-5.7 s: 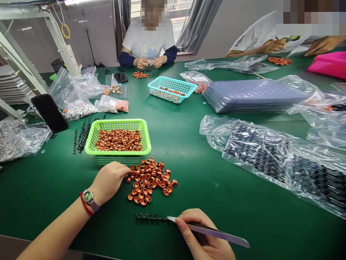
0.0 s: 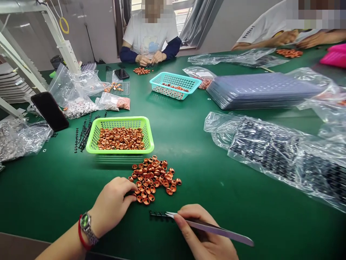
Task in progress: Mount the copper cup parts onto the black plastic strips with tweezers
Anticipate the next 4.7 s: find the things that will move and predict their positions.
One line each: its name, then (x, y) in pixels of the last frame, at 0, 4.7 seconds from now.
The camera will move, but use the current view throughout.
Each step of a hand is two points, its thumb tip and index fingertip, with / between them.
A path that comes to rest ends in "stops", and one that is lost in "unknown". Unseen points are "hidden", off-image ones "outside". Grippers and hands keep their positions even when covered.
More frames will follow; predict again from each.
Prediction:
left hand: (132, 196)/(139, 196) (126, 178)/(136, 176)

